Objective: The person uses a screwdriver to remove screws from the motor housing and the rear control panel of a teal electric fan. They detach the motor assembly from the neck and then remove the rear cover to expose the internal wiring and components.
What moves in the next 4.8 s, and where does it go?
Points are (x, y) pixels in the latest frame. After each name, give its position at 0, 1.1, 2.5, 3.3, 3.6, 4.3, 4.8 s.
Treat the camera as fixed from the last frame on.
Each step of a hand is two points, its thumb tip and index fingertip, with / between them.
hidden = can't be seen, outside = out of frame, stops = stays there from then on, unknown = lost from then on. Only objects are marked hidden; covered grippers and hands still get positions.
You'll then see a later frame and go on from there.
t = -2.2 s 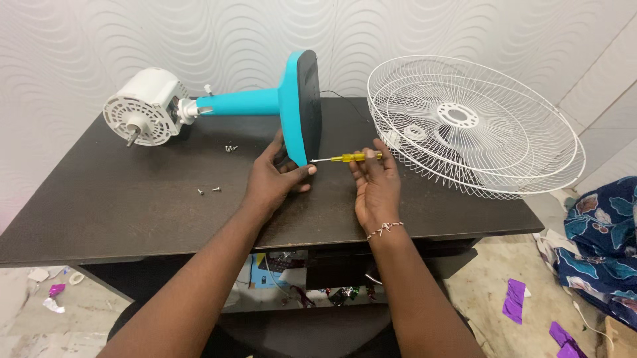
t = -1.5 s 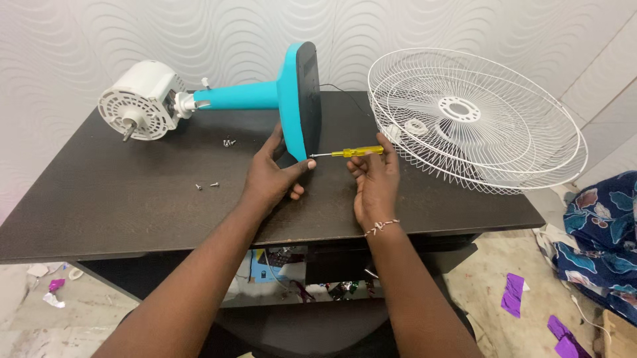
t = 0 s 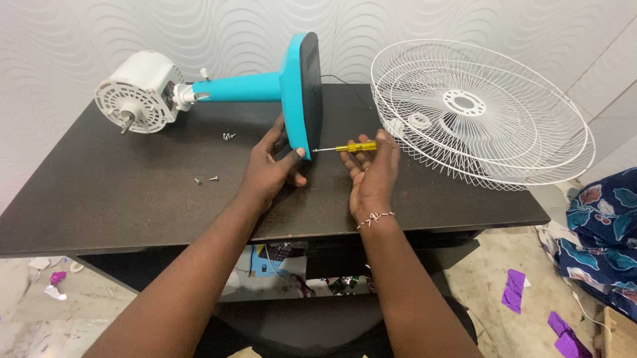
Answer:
yellow-handled screwdriver: (351, 147) (330, 140) (331, 151) (332, 161) stops
small silver screw: (316, 150) hidden (311, 144) (295, 148) (294, 158) (231, 170) (188, 178)
left hand: (303, 153)/(287, 114) (305, 150)/(275, 110) (309, 155)/(307, 138) (289, 153)/(293, 145) (292, 159)/(294, 156) (195, 172)/(201, 166) (182, 158)/(186, 153)
right hand: (379, 139)/(382, 135) (312, 135)/(312, 132) (316, 144)/(323, 137) (300, 149)/(317, 134) (298, 161)/(322, 134) stops

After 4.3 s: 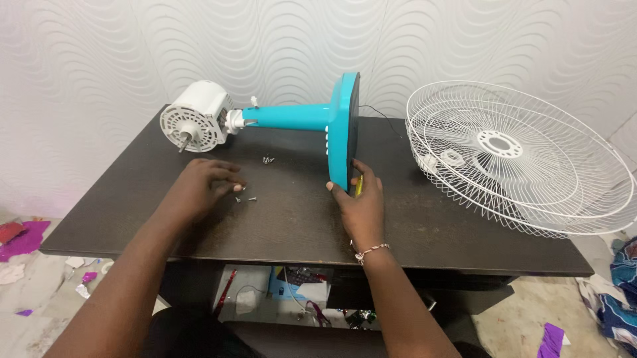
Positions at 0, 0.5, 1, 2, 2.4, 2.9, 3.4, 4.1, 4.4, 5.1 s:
yellow-handled screwdriver: (358, 187) (359, 187) (355, 189) (349, 195) (352, 207) (387, 104) (386, 94) stops
teal fan body with white motor: (314, 117) (314, 117) (310, 118) (307, 129) (301, 132) stops
small silver screw: (270, 189) (231, 193) (231, 193) hidden hidden hidden hidden hidden hidden hidden
left hand: (236, 188)/(241, 182) (226, 174)/(229, 169) (288, 52)/(287, 49) (345, 102)/(352, 93) (342, 100)/(348, 95) (342, 102)/(351, 96) (350, 99)/(351, 88) (343, 105)/(349, 104) stops
right hand: (328, 186)/(355, 162) (327, 187)/(356, 163) (325, 189)/(350, 169) (315, 200)/(340, 183) (355, 174)/(340, 175) (407, 91)/(413, 96) stops

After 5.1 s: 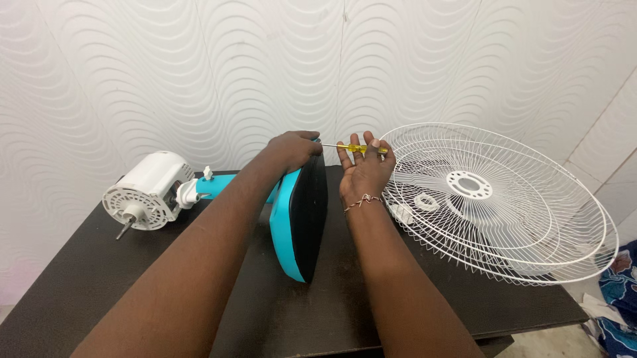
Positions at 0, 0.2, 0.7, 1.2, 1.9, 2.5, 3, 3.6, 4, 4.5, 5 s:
yellow-handled screwdriver: (354, 148) (355, 148) (354, 146) (351, 145) (351, 147) (353, 135) (351, 143) (351, 148) (356, 144) (352, 142) (353, 139)
left hand: (311, 157)/(320, 152) (311, 158)/(319, 153) (312, 158)/(320, 153) (310, 157)/(317, 151) (314, 153)/(314, 140) (314, 150)/(314, 140) (312, 150)/(313, 140) (312, 155)/(319, 148) (314, 155)/(320, 148) (309, 156)/(317, 154) (312, 152)/(319, 143)
right hand: (375, 140)/(380, 142) (377, 142)/(381, 143) (375, 139)/(378, 140) (369, 141)/(380, 134) (366, 141)/(379, 134) (369, 118)/(375, 119) (366, 137)/(379, 126) (365, 146)/(378, 140) (373, 141)/(392, 134) (370, 139)/(387, 129) (367, 130)/(379, 128)

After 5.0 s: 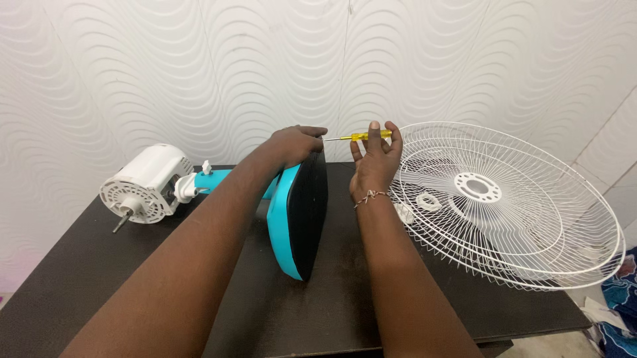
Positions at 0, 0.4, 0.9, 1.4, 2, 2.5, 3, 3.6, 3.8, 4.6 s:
yellow-handled screwdriver: (358, 136) (358, 141) (345, 174) (338, 163) (340, 147) (342, 147) (337, 180) (343, 146) (341, 147) (339, 171)
left hand: (317, 149)/(323, 140) (316, 152)/(324, 147) (321, 151)/(328, 147) (325, 144)/(327, 131) (327, 144)/(330, 132) (330, 140)/(328, 129) (326, 146)/(333, 140) (328, 142)/(327, 131) (326, 147)/(329, 132) (331, 136)/(326, 132)
right hand: (373, 127)/(385, 126) (374, 140)/(386, 130) (349, 135)/(350, 129) (326, 136)/(324, 141) (326, 137)/(323, 142) (327, 135)/(326, 143) (330, 131)/(327, 143) (329, 137)/(327, 140) (327, 137)/(330, 139) (337, 135)/(332, 139)

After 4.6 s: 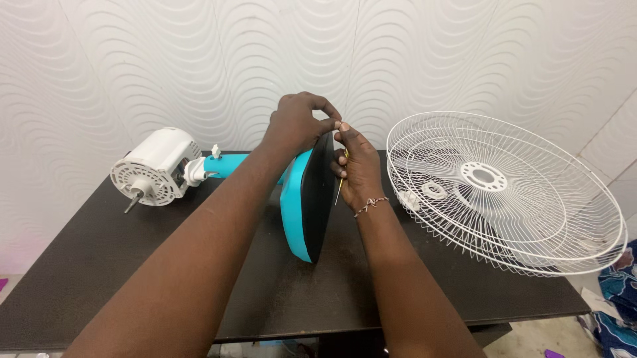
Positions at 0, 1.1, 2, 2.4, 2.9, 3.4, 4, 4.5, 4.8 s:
yellow-handled screwdriver: (345, 162) (326, 217) (327, 220) (326, 220) (327, 223) (326, 224) (327, 225) (325, 229) (352, 205)
teal fan body with white motor: (285, 171) (275, 175) (273, 174) (275, 174) (267, 174) (263, 176) (261, 172) (262, 170) (257, 171)
small silver screw: (336, 123) hidden (202, 258) stops
left hand: (338, 126)/(333, 122) (300, 118)/(296, 117) (204, 248)/(207, 245) (200, 232)/(203, 226) (293, 218)/(273, 173) (297, 214)/(294, 169) (298, 214)/(305, 172) (299, 214)/(300, 169) (302, 216)/(299, 168)
right hand: (344, 126)/(338, 130) (278, 228)/(319, 180) (280, 231)/(319, 188) (288, 229)/(321, 190) (294, 227)/(320, 190) (295, 226)/(316, 190) (299, 223)/(319, 194) (308, 222)/(317, 199) (343, 206)/(348, 183)

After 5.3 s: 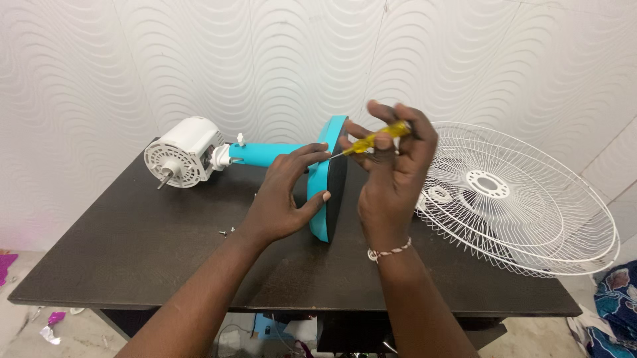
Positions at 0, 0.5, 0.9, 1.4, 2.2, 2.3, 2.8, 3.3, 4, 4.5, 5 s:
yellow-handled screwdriver: (368, 142) (346, 124) (342, 125) (355, 124) (354, 117) (364, 119) (361, 115) (350, 110) (338, 113) (355, 112) (345, 113)
right hand: (380, 137)/(398, 107) (338, 124)/(348, 90) (325, 127)/(344, 94) (336, 122)/(367, 91) (336, 120)/(366, 70) (345, 116)/(386, 73) (340, 112)/(384, 66) (322, 115)/(363, 58) (318, 117)/(329, 69) (336, 108)/(370, 63) (323, 116)/(352, 66)

